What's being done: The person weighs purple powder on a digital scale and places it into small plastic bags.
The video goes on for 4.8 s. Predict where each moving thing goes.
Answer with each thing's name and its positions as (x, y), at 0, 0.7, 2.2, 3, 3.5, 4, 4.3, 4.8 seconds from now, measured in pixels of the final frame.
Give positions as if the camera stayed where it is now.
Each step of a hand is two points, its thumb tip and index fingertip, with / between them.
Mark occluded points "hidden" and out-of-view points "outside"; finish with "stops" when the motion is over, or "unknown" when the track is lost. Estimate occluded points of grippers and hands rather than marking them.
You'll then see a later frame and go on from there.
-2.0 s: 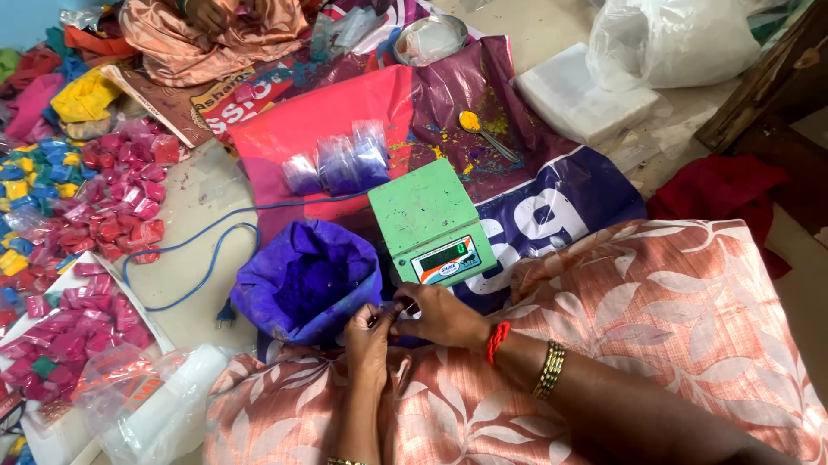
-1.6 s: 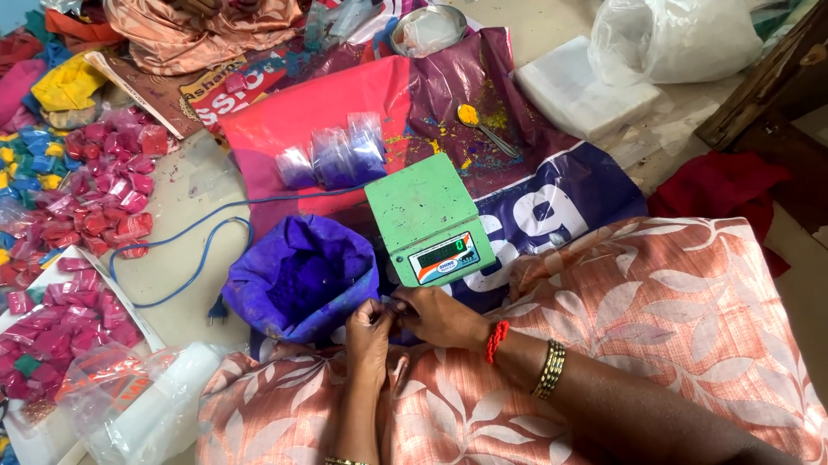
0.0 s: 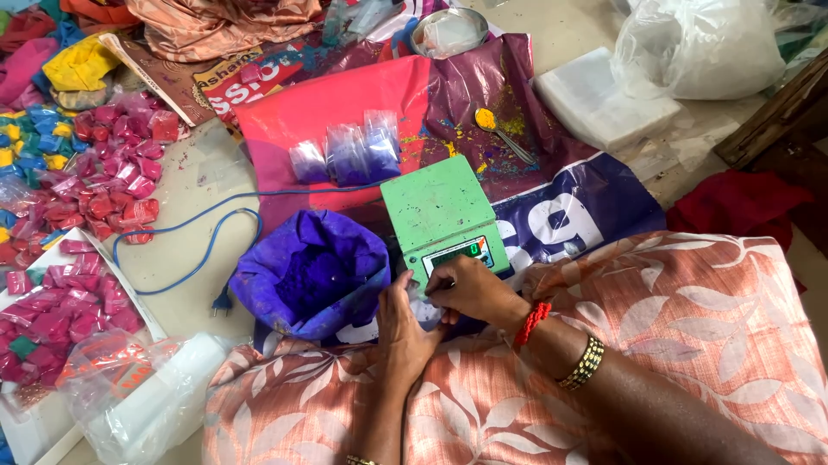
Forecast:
small clear plastic pouch: (423, 307) (423, 303) (302, 264) (231, 287) (234, 289) (253, 288) (259, 286) (290, 279)
metal spoon for purple powder: hidden hidden hidden hidden (349, 273) (334, 259) (339, 263) (325, 238)
left hand: (449, 320)/(409, 272) (441, 317)/(410, 279) (331, 263)/(298, 250) (261, 279)/(237, 276) (264, 280)/(237, 278) (279, 286)/(245, 280) (286, 285)/(249, 279) (310, 289)/(276, 274)
right hand: (434, 299)/(431, 297) (434, 302)/(430, 295) (376, 285)/(367, 274) (326, 268)/(316, 259) (355, 265)/(349, 262) (357, 248)/(351, 245) (360, 255)/(354, 252) (353, 223)/(345, 223)

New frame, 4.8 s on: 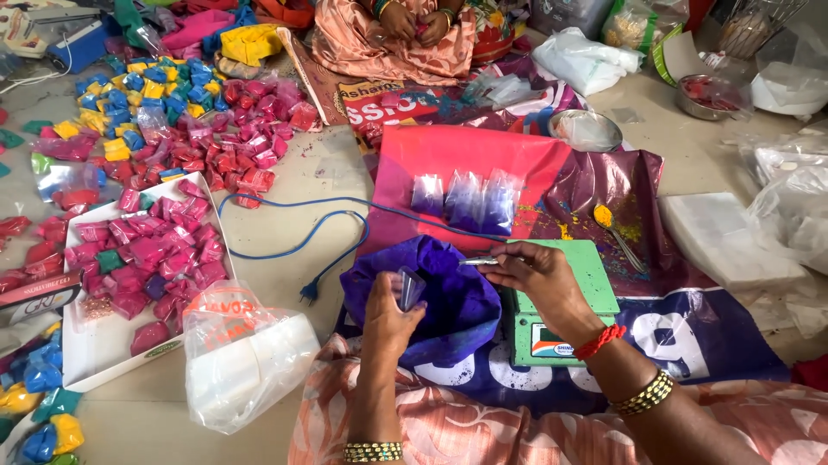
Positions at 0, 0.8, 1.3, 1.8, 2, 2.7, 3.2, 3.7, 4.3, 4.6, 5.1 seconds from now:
small clear plastic pouch: (410, 289) (417, 294) (423, 292) (422, 289) (422, 289) (423, 288) (423, 286) (424, 285) (426, 281) (418, 283) (419, 274)
metal spoon for purple powder: (470, 264) (466, 270) (456, 272) (455, 271) (453, 272) (457, 270) (455, 264) (457, 266) (460, 262) (475, 267) (457, 297)
left hand: (425, 304)/(399, 280) (436, 309)/(409, 281) (442, 307)/(412, 278) (443, 300)/(411, 273) (442, 301)/(413, 275) (442, 301)/(413, 274) (440, 299)/(410, 274) (441, 297)/(412, 275) (441, 295)/(413, 274) (438, 293)/(410, 275) (441, 286)/(413, 270)
right hand: (504, 259)/(492, 257) (500, 260)/(488, 259) (480, 267)/(470, 262) (483, 262)/(471, 258) (482, 267)/(469, 262) (489, 269)/(478, 262) (491, 269)/(479, 258) (492, 275)/(481, 264) (499, 271)/(489, 263) (513, 272)/(503, 266) (459, 260)/(456, 251)

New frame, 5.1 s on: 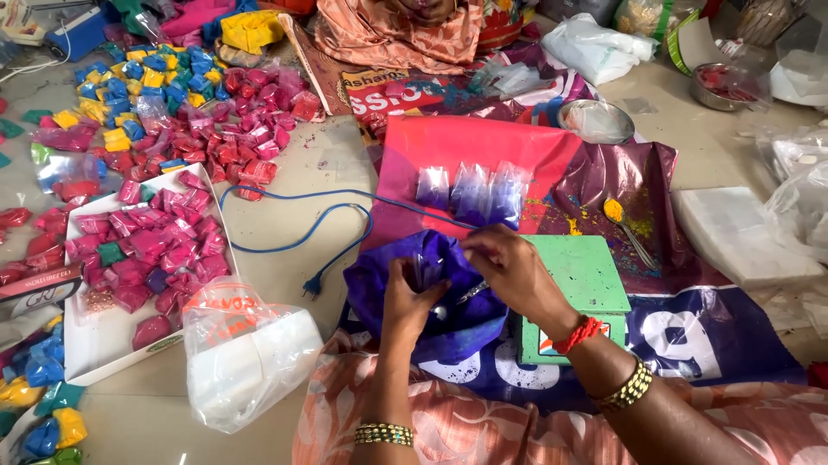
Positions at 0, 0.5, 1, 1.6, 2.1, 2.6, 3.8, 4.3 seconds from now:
small clear plastic pouch: (426, 269) (427, 266) (457, 262) (475, 278) (529, 272) (567, 257) (572, 263) (572, 263)
left hand: (448, 282)/(420, 265) (453, 277)/(419, 254) (433, 260)/(414, 248) (442, 281)/(449, 281) (429, 276)/(431, 281) (447, 296)/(425, 264) (377, 254)/(404, 244) (368, 252)/(400, 240)
right hand: (469, 256)/(466, 247) (440, 272)/(440, 266) (471, 255)/(470, 248) (504, 291)/(502, 280) (554, 267)/(553, 260) (590, 258)/(583, 260) (460, 322)/(431, 285) (458, 321)/(440, 282)

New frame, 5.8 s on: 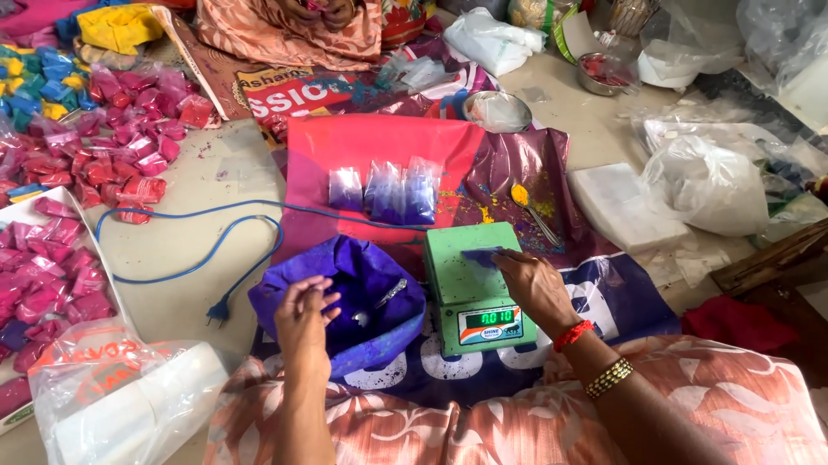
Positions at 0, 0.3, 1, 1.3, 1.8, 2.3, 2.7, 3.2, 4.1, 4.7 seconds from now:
small clear plastic pouch: (484, 258) (484, 263) (419, 274) (390, 255) (354, 189) (346, 188) (353, 180) stops
left hand: (317, 286)/(321, 279) (357, 285)/(365, 281) (383, 282)/(402, 284) (350, 269)/(364, 264) (344, 262)/(341, 260) (341, 266)/(340, 263) (319, 267)/(324, 261) (362, 278)/(355, 266) (385, 303)/(382, 285) (165, 369)/(137, 341)
right hand: (504, 270)/(494, 256) (497, 251)/(493, 244) (416, 265)/(419, 247) (390, 254)/(390, 245) (347, 190)/(348, 189) (341, 182)/(334, 167) (375, 265)/(367, 247) (484, 403)/(470, 390) (470, 409)/(458, 402) (474, 401)/(462, 396)

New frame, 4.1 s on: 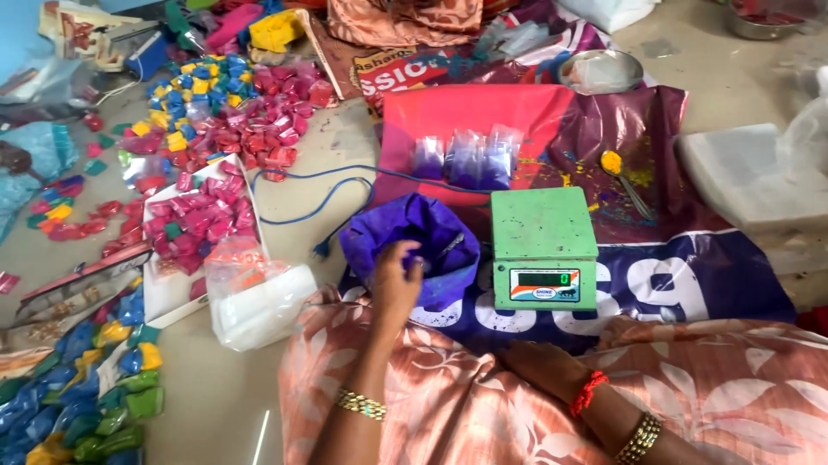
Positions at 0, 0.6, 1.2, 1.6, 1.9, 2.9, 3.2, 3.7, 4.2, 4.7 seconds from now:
small clear plastic pouch: hidden hidden hidden (250, 274) (338, 264) (441, 297) (468, 303) (479, 301) (483, 302) (492, 301)
left hand: (417, 259)/(414, 243) (272, 299)/(256, 277) (272, 296)/(259, 277) (235, 283)/(228, 275) (308, 252)/(312, 253) (425, 281)/(418, 280) (450, 282)/(444, 276) (461, 284)/(456, 270) (470, 289)/(461, 273) (493, 297)/(494, 293)
right hand: (496, 362)/(490, 356) (507, 359)/(499, 355) (497, 354)/(491, 350) (506, 349)/(501, 347) (506, 351)/(503, 351) (501, 307)/(498, 293) (492, 302)/(487, 291) (497, 297)/(502, 284) (500, 299)/(512, 290) (502, 305)/(506, 302)

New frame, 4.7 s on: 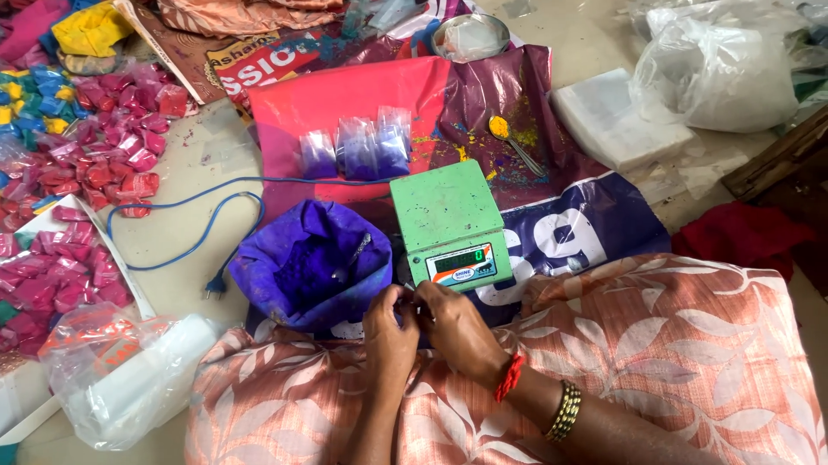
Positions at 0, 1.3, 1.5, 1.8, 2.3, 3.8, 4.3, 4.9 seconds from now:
small clear plastic pouch: (408, 307) (419, 314) (419, 312) (414, 310) (305, 248) (239, 257) (243, 259) (251, 262)
metal spoon for purple powder: (356, 256) (356, 256) (356, 256) (356, 256) (356, 256) (340, 264) (340, 255) (347, 251)
left hand: (409, 302)/(408, 298) (436, 343)/(414, 267) (430, 325)/(417, 277) (430, 327)/(412, 281) (329, 255)/(292, 234) (267, 260)/(231, 238) (270, 263)/(234, 242) (278, 267)/(241, 246)
right hand: (418, 311)/(421, 307) (416, 318)/(426, 310) (416, 311)/(420, 311) (417, 313)/(412, 306) (393, 258)/(387, 243) (358, 250)/(347, 249) (370, 241)/(365, 238) (379, 240)/(374, 237)

